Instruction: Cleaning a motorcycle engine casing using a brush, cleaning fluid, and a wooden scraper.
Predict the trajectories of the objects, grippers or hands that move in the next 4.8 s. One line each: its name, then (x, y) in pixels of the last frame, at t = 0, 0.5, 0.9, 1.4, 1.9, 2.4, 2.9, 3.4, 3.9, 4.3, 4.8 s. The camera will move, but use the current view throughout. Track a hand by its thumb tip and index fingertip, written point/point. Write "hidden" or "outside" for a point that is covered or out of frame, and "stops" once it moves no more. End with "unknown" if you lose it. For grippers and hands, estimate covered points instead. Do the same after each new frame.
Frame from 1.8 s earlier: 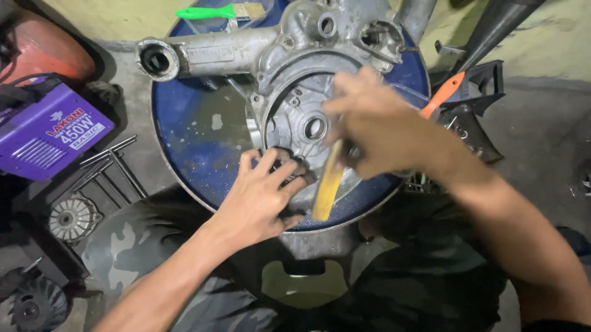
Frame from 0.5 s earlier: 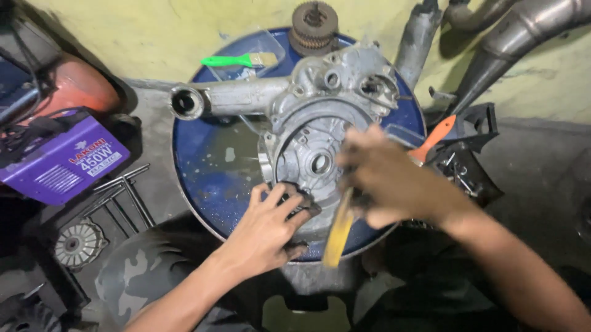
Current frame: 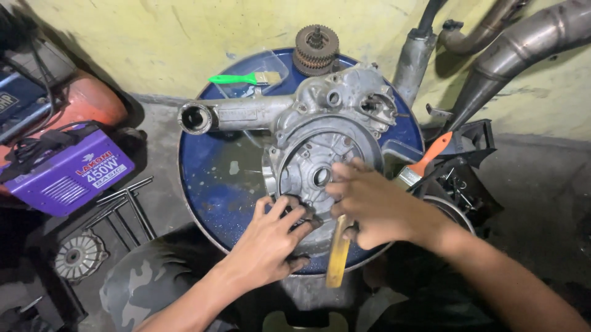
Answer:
wooden scrub brush with yellow handle: (340, 235) (339, 239) (351, 227) (346, 211) (348, 213) (350, 216) (351, 210) (351, 218) (344, 226) (337, 233) (359, 211)
right hand: (350, 236)/(342, 218) (348, 238)/(342, 224) (363, 221)/(356, 207) (360, 205)/(351, 194) (354, 212)/(360, 196) (365, 206)/(345, 197) (365, 202)/(356, 194) (357, 205)/(359, 204) (357, 218)/(348, 213) (344, 228)/(335, 216) (366, 190)/(357, 176)

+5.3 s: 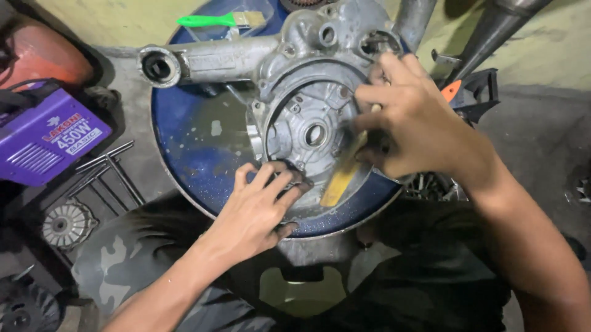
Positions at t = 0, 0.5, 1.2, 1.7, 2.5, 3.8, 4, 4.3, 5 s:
wooden scrub brush with yellow handle: (347, 166) (345, 156) (331, 208) (336, 203) (355, 159) (366, 172) (364, 194) (358, 175) (380, 175)
left hand: (287, 228)/(301, 186) (296, 222)/(291, 191) (286, 215)/(286, 195) stops
right hand: (369, 151)/(353, 130) (372, 132)/(367, 117) (341, 206)/(337, 181) (352, 203)/(349, 178) (365, 140)/(360, 135) (371, 143)/(364, 135) (358, 160)/(357, 155) (367, 151)/(366, 141) (387, 150)/(388, 137)

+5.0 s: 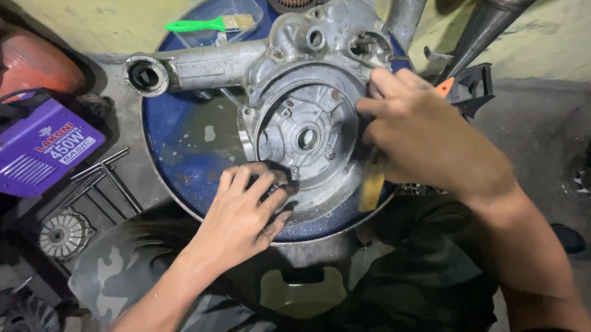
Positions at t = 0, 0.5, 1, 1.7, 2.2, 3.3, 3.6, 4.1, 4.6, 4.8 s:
wooden scrub brush with yellow handle: (374, 173) (366, 149) (370, 181) (357, 186) (384, 149) (350, 177) (337, 151) (342, 158) (323, 133) (357, 135)
left hand: (283, 215)/(284, 194) (284, 214)/(284, 194) (286, 212)/(287, 190) (287, 216)/(290, 191) (291, 215)/(291, 192) (332, 199)/(332, 185) (332, 190)/(315, 192) (319, 231)/(314, 215) (311, 233)/(312, 212) (311, 232)/(313, 209)
right hand: (380, 148)/(381, 135) (372, 131)/(381, 120) (358, 140)/(360, 142) (339, 141)/(341, 148) (404, 135)/(406, 120) (349, 169)/(318, 161) (312, 153)/(302, 163) (301, 155)/(315, 159) (287, 125)/(303, 136) (316, 113)/(332, 124)

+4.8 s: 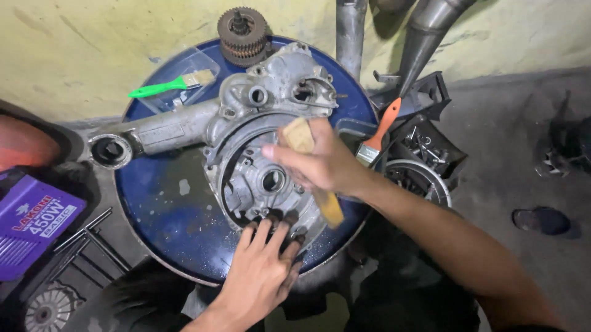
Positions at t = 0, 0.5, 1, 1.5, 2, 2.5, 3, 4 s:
wooden scrub brush with yellow handle: (312, 171) (294, 177) (304, 168) (323, 157) (322, 146) (301, 166) (282, 173) (265, 183)
left hand: (295, 264)/(293, 241) (285, 265)/(296, 233) (284, 266)/(301, 234) (285, 267)/(303, 235) (286, 264)/(303, 233) (287, 266)/(304, 233) (289, 264)/(307, 233) (288, 272)/(306, 239)
right hand: (271, 157)/(288, 164) (257, 149)/(267, 140) (271, 154)/(278, 134) (300, 115)/(310, 105) (299, 116)/(310, 105) (279, 156)/(276, 139) (269, 167)/(258, 156) (259, 185)/(243, 172)

